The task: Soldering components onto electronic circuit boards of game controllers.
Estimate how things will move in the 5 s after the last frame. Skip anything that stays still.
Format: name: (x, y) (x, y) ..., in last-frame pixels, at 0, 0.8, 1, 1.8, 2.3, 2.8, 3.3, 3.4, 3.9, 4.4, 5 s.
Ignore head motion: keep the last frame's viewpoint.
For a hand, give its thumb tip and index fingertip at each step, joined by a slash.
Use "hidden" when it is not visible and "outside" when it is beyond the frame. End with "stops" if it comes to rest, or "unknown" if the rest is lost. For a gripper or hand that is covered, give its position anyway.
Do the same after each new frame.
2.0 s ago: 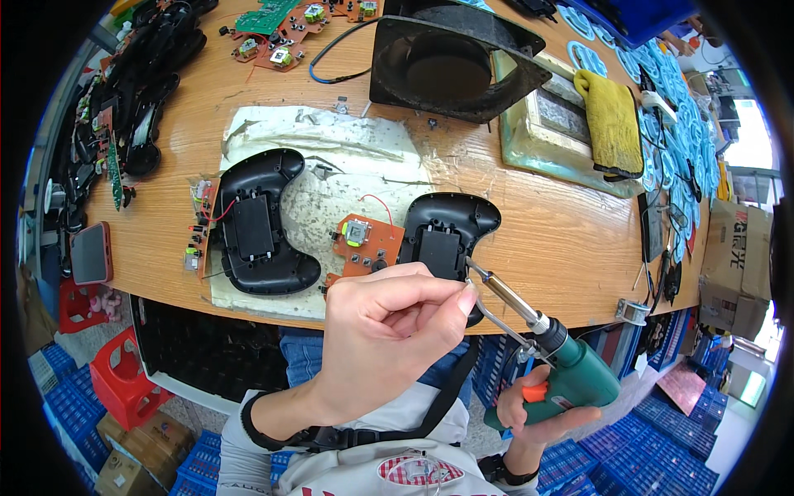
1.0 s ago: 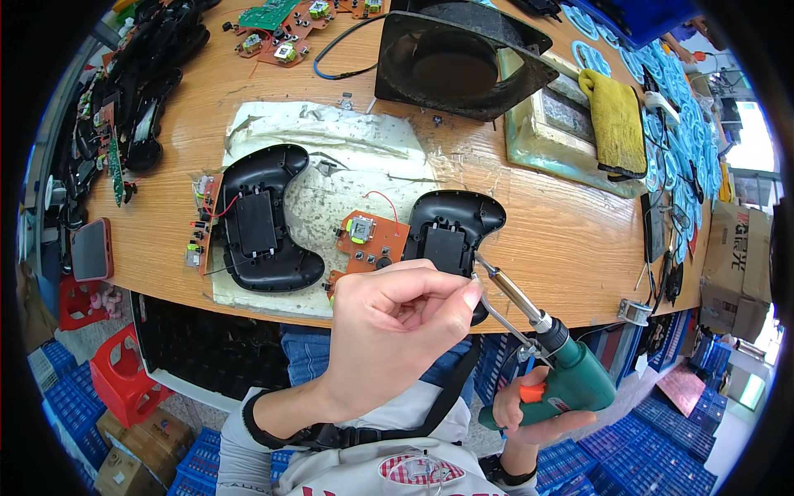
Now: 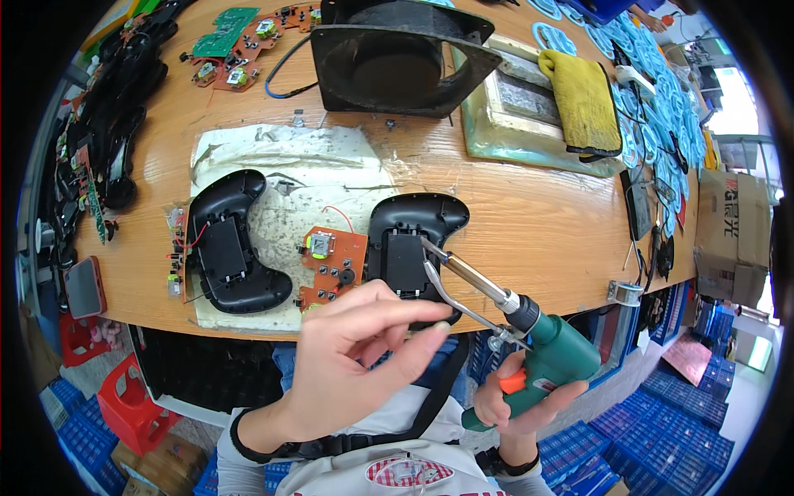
green soldering gun: (546, 337) (536, 332) (536, 333) (532, 333) (529, 339) (524, 338) (537, 344) (536, 345) (524, 341) (525, 317) (520, 313)
left hand: (424, 339)/(437, 311) (472, 361)/(471, 342) (475, 362)/(474, 343) (470, 352)/(471, 337) (473, 370)/(483, 357) (459, 368)/(466, 352) (483, 359)/(473, 344) (480, 354)/(477, 337) (471, 337)/(472, 335) (467, 355)/(468, 328) (478, 342)/(458, 329)
right hand: (599, 392)/(495, 372) (597, 379)/(490, 373) (597, 381)/(490, 373) (593, 385)/(481, 375) (589, 381)/(480, 369) (584, 388)/(466, 377) (586, 409)/(476, 375) (584, 412)/(475, 374) (570, 417)/(456, 362) (583, 377)/(457, 365) (575, 382)/(457, 354)

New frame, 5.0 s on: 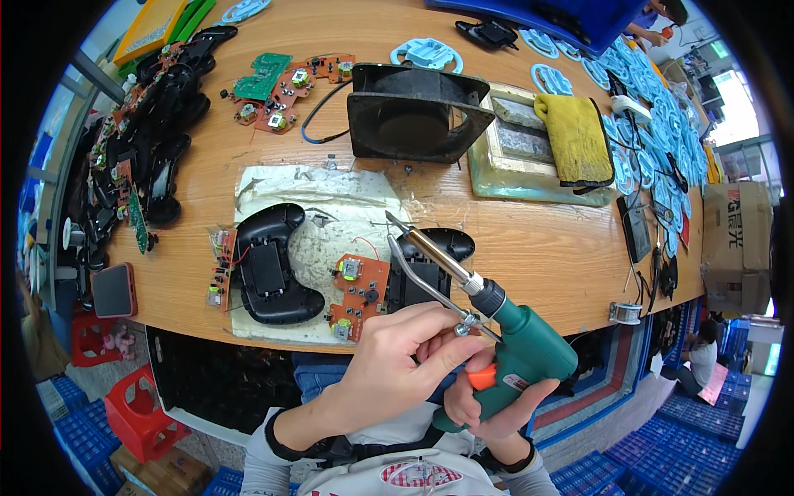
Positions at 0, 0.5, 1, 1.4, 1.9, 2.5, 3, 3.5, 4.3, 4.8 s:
green soldering gun: (517, 326) (517, 326) (525, 325) (534, 321) (540, 322) (534, 325) (532, 327) (532, 331) (542, 333) (540, 332)
left hand: (479, 347)/(464, 337) (467, 339)/(463, 330) (479, 345)/(477, 333) (486, 347)/(483, 333) (492, 351)/(490, 333) (489, 348)/(484, 362) (484, 352)/(479, 336) (482, 352)/(472, 343) (488, 359)/(484, 342) (486, 358)/(481, 342)
right hand: (570, 386)/(464, 363) (564, 385)/(463, 357) (566, 379)/(464, 363) (570, 364)/(480, 354) (574, 370)/(459, 352) (581, 371)/(484, 370) (575, 370)/(474, 362) (571, 384)/(468, 368) (578, 384)/(479, 383) (576, 387)/(471, 370)

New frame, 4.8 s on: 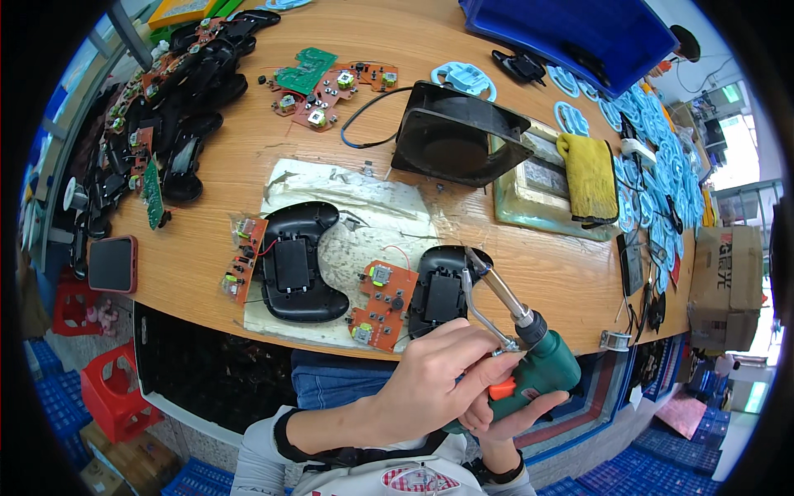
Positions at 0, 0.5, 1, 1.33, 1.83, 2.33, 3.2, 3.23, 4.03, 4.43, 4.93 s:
green soldering gun: (546, 350) (543, 349) (541, 350) (542, 348) (541, 344) (542, 348) (544, 352) (544, 351) (514, 353) stops
left hand: (507, 367)/(501, 353) (503, 366)/(496, 356) (499, 363)/(498, 355) (497, 362)/(501, 353) (504, 357)/(500, 347) (498, 353)/(491, 335) (450, 327)/(454, 309) (436, 317)/(440, 298) (416, 327)/(409, 302) (415, 325)/(403, 296) (413, 325)/(397, 297)
right hand: (573, 401)/(482, 380) (571, 397)/(483, 380) (571, 393)/(484, 378) (571, 392)/(485, 376) (569, 391)/(483, 373) (570, 399)/(487, 376) (574, 402)/(488, 376) (576, 402)/(490, 375) (563, 397)/(466, 381) stops

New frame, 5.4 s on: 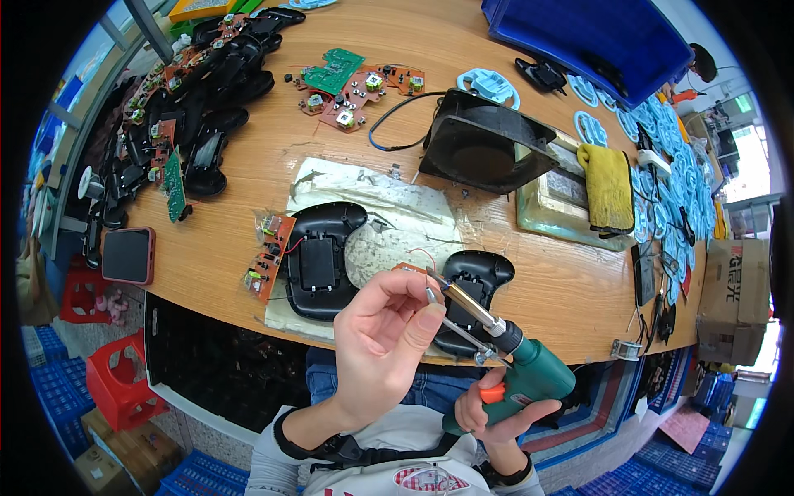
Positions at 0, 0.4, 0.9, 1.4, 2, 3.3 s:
green soldering gun: (527, 357) (531, 354) (550, 352) (565, 342) (564, 335) (533, 372)
orange circuit board with red wire: (409, 305) (409, 305) (409, 305) (409, 305) (400, 297) (406, 280)
left hand: (442, 320)/(431, 292) (446, 313)/(436, 288) (384, 291)/(389, 271) (425, 269)/(414, 258) (405, 257)/(406, 249) (435, 286)/(442, 276)
right hand: (569, 410)/(477, 380) (571, 408)/(480, 377) (584, 403)/(501, 371) (594, 394)/(529, 361) (603, 381)/(533, 357) (570, 415)/(529, 389)

